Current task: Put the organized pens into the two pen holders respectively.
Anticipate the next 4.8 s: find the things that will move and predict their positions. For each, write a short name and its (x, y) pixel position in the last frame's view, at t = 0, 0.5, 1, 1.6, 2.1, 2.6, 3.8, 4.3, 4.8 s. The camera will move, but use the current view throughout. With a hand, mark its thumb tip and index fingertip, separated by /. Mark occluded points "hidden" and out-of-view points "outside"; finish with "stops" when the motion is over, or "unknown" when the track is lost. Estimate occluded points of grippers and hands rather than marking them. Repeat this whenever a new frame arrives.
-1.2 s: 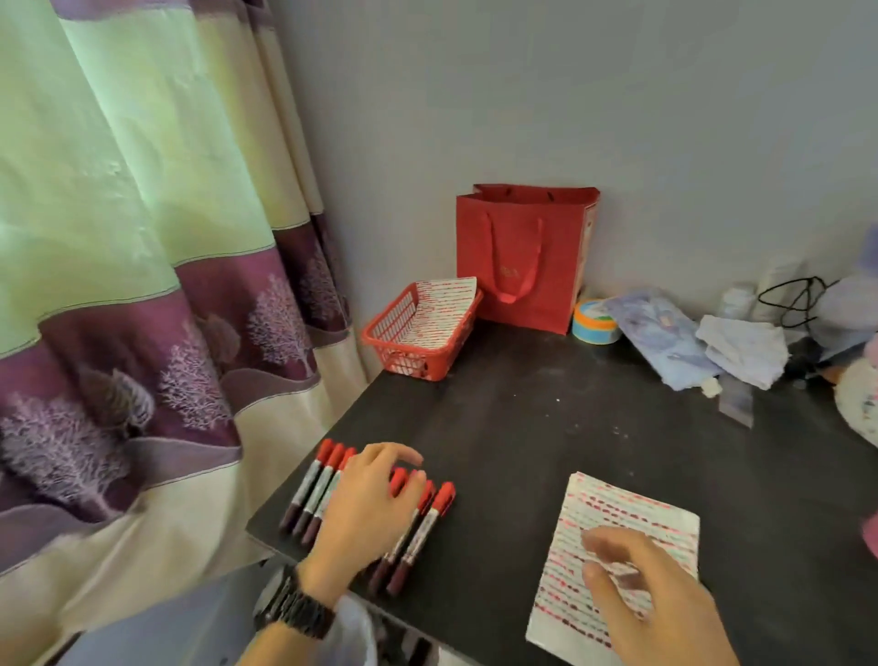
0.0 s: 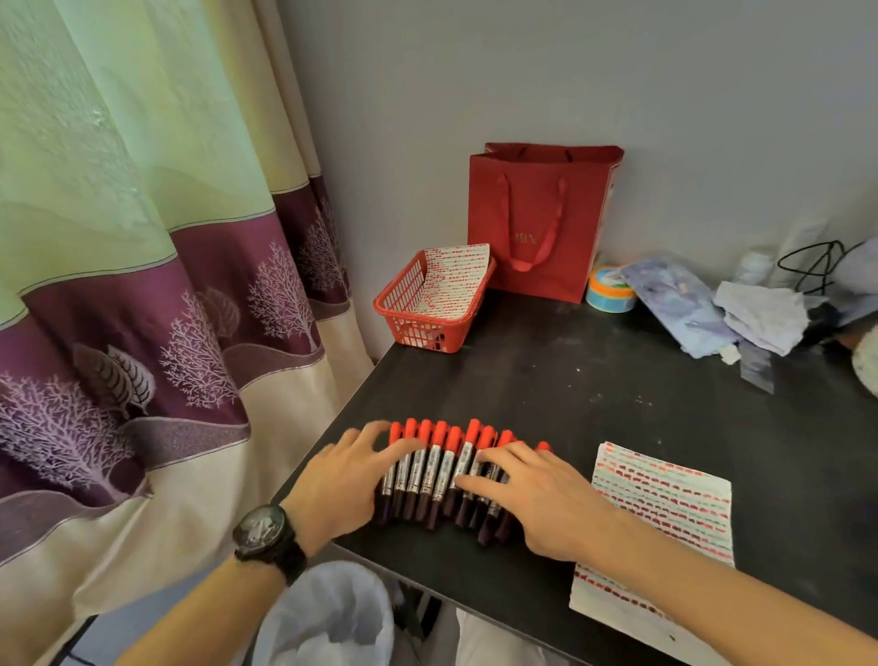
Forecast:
bunch of red-capped marker pens: (416, 471) (427, 473) (445, 462) (432, 453) (440, 389) (454, 428) outside outside outside
bunch of red-capped marker pens: (487, 483) (492, 472) (502, 449) (522, 434) (528, 371) (544, 414) outside outside outside
left hand: (374, 482)/(421, 433) (365, 495)/(443, 468) (384, 481)/(460, 454) (393, 460)/(443, 442) (453, 410)/(450, 396) (480, 423)/(473, 418) outside outside outside
right hand: (521, 509)/(455, 468) (516, 504)/(454, 454) (524, 482)/(480, 441) (519, 467)/(503, 447) (496, 379)/(508, 371) (509, 392)/(519, 399) outside outside outside

